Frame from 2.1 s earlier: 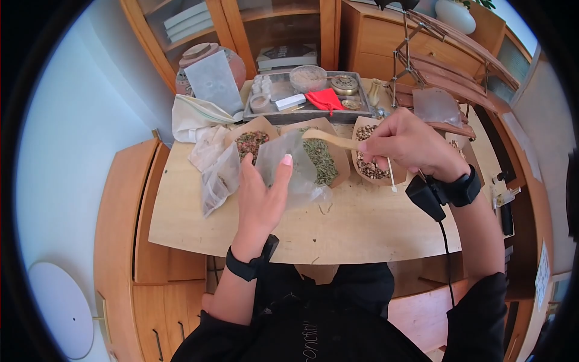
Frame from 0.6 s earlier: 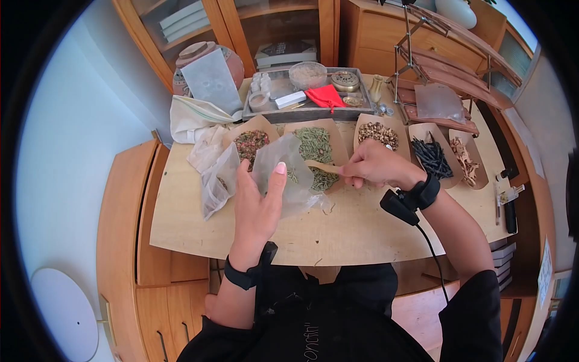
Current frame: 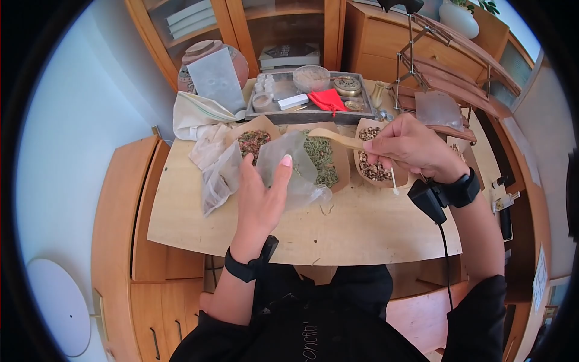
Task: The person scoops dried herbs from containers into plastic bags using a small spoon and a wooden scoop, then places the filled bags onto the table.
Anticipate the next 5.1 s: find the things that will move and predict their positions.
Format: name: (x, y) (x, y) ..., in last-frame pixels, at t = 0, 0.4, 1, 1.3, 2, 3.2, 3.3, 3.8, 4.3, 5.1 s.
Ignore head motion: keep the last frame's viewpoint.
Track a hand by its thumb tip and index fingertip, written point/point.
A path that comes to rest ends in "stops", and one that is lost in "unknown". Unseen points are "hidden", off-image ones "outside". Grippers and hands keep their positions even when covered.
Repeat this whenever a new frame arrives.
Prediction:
wooden tongs: (345, 140) (323, 162) (348, 162) (348, 165) (351, 170) (379, 222) (383, 221) (392, 247) stops
translucent bag with green herbs: (291, 170) (290, 171) (256, 181) (257, 182) (284, 194) (292, 211) (292, 212) (296, 209) (303, 206) (288, 225)
left hand: (286, 160)/(251, 159) (281, 162)/(257, 161) (209, 169)/(268, 156) (212, 172)/(264, 159) (267, 187)/(272, 180) (281, 201)/(284, 196) (282, 202)/(287, 197) (285, 206)/(284, 198) (297, 225)/(283, 201) (282, 251)/(272, 215)
right hand: (366, 147)/(375, 165) (343, 168)/(359, 177) (357, 168)/(368, 177) (355, 170)/(368, 178) (355, 177)/(367, 185) (387, 236)/(397, 232) (388, 237)/(398, 233) (339, 253)/(356, 228) (336, 226)/(341, 205) (313, 248)/(317, 227)

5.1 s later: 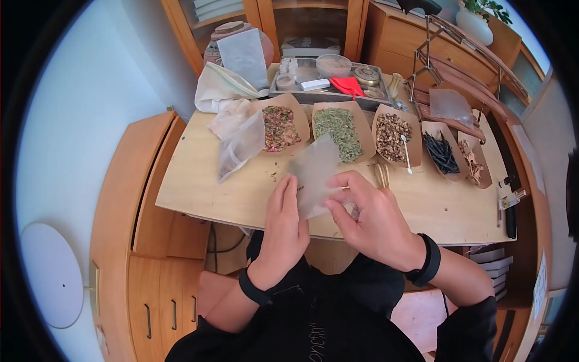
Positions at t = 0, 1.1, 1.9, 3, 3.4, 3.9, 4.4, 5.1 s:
translucent plastic bag: (451, 107) (451, 107) (452, 105) (409, 131) (406, 142) (404, 144) (396, 146) (386, 144)
left hand: (298, 217)/(293, 177) (372, 188)/(369, 164) (442, 175)/(437, 178) (423, 178)/(395, 93) (420, 188)/(387, 115) (431, 155)/(378, 134) (399, 158)/(372, 136) (401, 160)/(396, 160)
right hand: (335, 205)/(340, 184) (436, 162)/(437, 165) (459, 112)/(468, 115) (442, 159)/(438, 156) (441, 162)/(429, 169) (439, 183)/(436, 172) (441, 164)/(423, 169) (416, 159)/(422, 183)

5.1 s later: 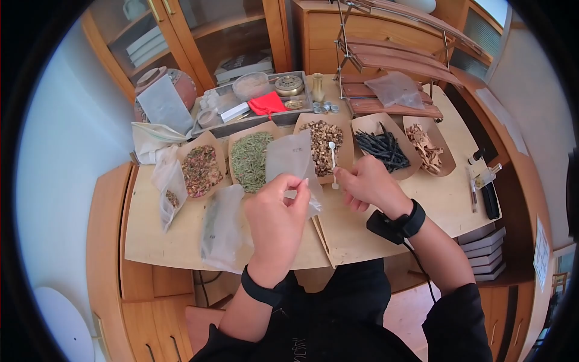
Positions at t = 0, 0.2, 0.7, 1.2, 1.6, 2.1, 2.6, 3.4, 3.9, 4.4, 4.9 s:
translucent plastic bag: (291, 167) (292, 165) (289, 165) (294, 163) (296, 164) (287, 159) (285, 154) (281, 152) (277, 154) (276, 161) (276, 153)
small white spoon: (334, 163) (334, 163) (340, 157) (351, 165) (340, 167) (336, 168) (338, 162) (322, 176) (343, 162) (342, 167) (346, 177)
left hand: (305, 184)/(301, 185) (304, 183)/(299, 184) (297, 173)/(291, 178) (290, 169)/(286, 178) (284, 169)/(280, 172) (283, 167)/(278, 171) (286, 162)/(282, 162) (287, 160)/(283, 159) (277, 160)/(276, 163) (274, 173)/(273, 175) (278, 174)/(276, 173)
right hand: (338, 172)/(351, 196) (336, 176)/(346, 200) (348, 178)/(348, 188) (367, 177)/(366, 179) (361, 177)/(356, 178) (354, 174)/(350, 176) (358, 172)/(355, 173) (362, 198)/(360, 192) (376, 194)/(373, 184) (372, 184)/(367, 183) (370, 192)/(366, 192)

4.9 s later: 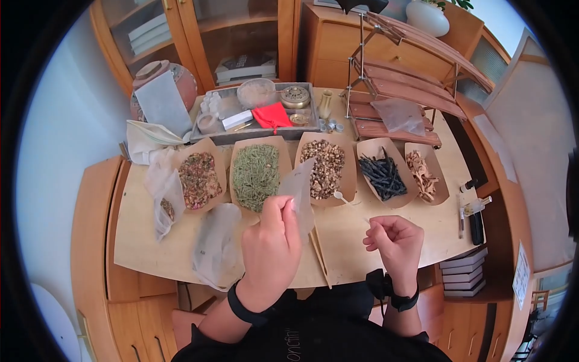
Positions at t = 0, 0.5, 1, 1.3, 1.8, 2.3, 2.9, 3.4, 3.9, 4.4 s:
translucent plastic bag: (299, 192) (291, 187) (294, 190) (292, 186) (289, 172) (288, 169) (294, 170) stops
small white spoon: (353, 208) (339, 201) (335, 197) (337, 193) (348, 188) (337, 195) (359, 179) (336, 192) (335, 184) (348, 187)
left hand: (291, 206)/(289, 203) (283, 197)/(281, 198) (289, 199)/(286, 199) (288, 195)/(284, 196) (291, 182)/(286, 185) (290, 181)/(287, 182) (289, 179)/(286, 179) (287, 184)/(284, 185) (289, 181)/(284, 184) (293, 182)/(290, 185)
right hand: (373, 224)/(369, 223) (360, 210)/(355, 211) (355, 206)/(350, 207) (359, 203)/(354, 205) (375, 202)/(369, 202) (372, 212)/(366, 210) (384, 213)/(383, 208) (358, 200)/(355, 201) (359, 197)/(355, 197) (381, 205)/(376, 203)

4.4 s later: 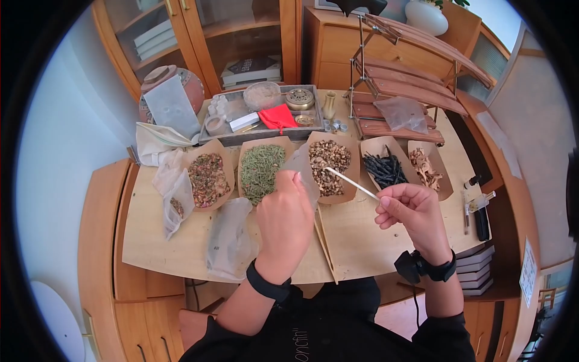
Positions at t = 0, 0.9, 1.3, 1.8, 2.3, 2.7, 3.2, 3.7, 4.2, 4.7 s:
translucent plastic bag: (301, 168) (304, 171) (305, 171) (305, 169) (303, 169) (307, 176) (309, 177) (311, 173) stops
small white spoon: (352, 182) (342, 184) (345, 181) (358, 176) (339, 187) (354, 194) (343, 190) (362, 184) (350, 193) (354, 187)
left hand: (298, 177)/(296, 180) (299, 181)/(296, 184) (302, 178)/(298, 181) (302, 178)/(299, 182) (302, 179)/(299, 182) (302, 184)/(299, 187) (305, 185)/(298, 187) (313, 182)/(308, 187) stops
right hand: (384, 198)/(379, 197) (364, 192)/(361, 193) (367, 191)/(364, 190) (387, 191)/(381, 189) (380, 210)/(377, 206) (379, 200)/(377, 200) (362, 199)/(358, 200) (389, 199)/(384, 198) (383, 213)/(377, 213) (375, 198)/(371, 200)

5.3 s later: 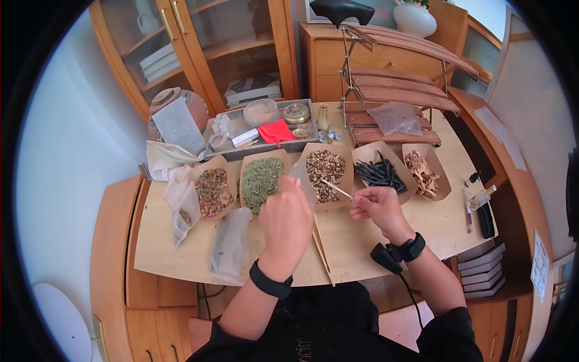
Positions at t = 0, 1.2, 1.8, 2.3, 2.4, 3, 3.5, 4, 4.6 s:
small white spoon: (336, 188) (325, 197) (352, 204) (360, 196) (354, 197) (339, 194) (346, 182) (352, 175) (335, 191)
left hand: (299, 182)/(294, 188) (297, 182)/(293, 185) (287, 185)/(283, 188) stops
right hand: (355, 196)/(352, 197) (361, 214)/(357, 209) (375, 211)/(376, 210) (382, 201)/(384, 201) (378, 201)/(379, 202) (362, 202)/(358, 202) (377, 192)/(372, 192) (378, 190)/(376, 189) (355, 198)/(352, 199)

